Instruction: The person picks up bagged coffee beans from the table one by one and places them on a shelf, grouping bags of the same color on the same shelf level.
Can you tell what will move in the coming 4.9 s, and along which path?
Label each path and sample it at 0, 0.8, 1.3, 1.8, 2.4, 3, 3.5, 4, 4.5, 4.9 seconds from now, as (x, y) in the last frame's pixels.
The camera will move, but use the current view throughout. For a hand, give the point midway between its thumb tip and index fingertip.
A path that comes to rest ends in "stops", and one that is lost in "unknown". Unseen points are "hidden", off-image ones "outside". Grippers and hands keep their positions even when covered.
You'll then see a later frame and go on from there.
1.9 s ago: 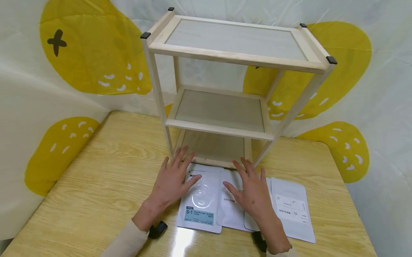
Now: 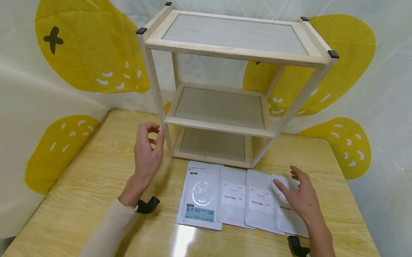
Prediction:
white coffee bean bag: (293, 206) (293, 206) (293, 206) (290, 205) (291, 203) (287, 199) (282, 197) (271, 198) (263, 196) (254, 195)
left hand: (164, 129) (166, 116) (169, 114) stops
right hand: (289, 174) (305, 180) (306, 188) (300, 191) (295, 193) (290, 185) (285, 183) (274, 186) (266, 184) (259, 183)

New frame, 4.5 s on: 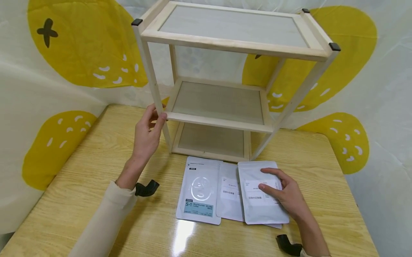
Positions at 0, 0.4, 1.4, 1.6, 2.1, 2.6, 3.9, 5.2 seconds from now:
white coffee bean bag: (262, 192) (253, 191) (239, 180) (236, 178) (231, 175) (227, 171) (218, 157) (209, 146)
right hand: (265, 179) (257, 179) (244, 172) (241, 171) (236, 168) (232, 163) (224, 148) (216, 140)

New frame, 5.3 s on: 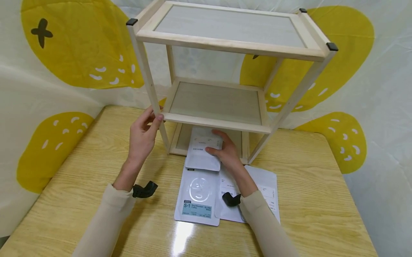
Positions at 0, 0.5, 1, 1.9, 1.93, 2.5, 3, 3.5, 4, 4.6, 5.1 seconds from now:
white coffee bean bag: (206, 146) (202, 144) (198, 141) (194, 136) stops
right hand: (213, 140) (210, 138) (207, 136) (200, 134) (200, 134) (199, 133) (198, 133) (200, 132) (202, 132) (215, 137) (227, 141)

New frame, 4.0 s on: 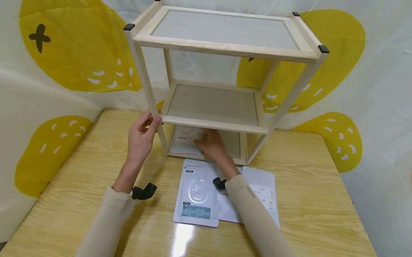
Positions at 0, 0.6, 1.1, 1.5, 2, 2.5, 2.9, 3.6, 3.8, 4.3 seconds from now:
right hand: (200, 134) (213, 138) (225, 142) (233, 149) (242, 159) (250, 166) (255, 168) (266, 172) (267, 174) (267, 182)

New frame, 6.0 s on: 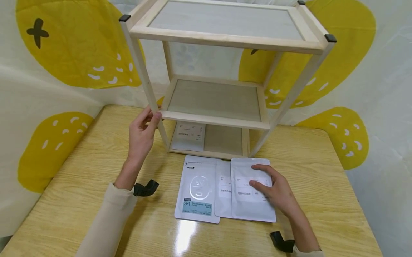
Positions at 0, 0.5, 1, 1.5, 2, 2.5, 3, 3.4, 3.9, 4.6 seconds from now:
white coffee bean bag: (252, 188) (243, 186) (238, 181) (232, 174) (225, 162) (222, 152) (220, 147) (219, 145) (217, 143) (214, 138)
right hand: (255, 176) (246, 174) (242, 169) (236, 165) (230, 155) (230, 145) (228, 139) (228, 138) (225, 137) (223, 133)

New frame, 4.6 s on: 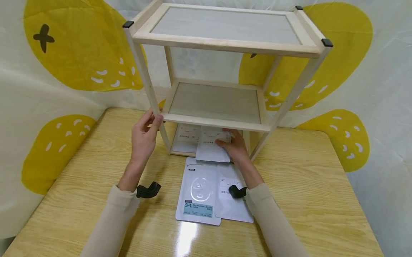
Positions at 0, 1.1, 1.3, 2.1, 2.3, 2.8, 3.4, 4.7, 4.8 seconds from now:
right hand: (223, 135) (219, 134) (219, 134) (217, 134) (218, 134) (219, 134) (219, 136) (231, 153) (232, 155)

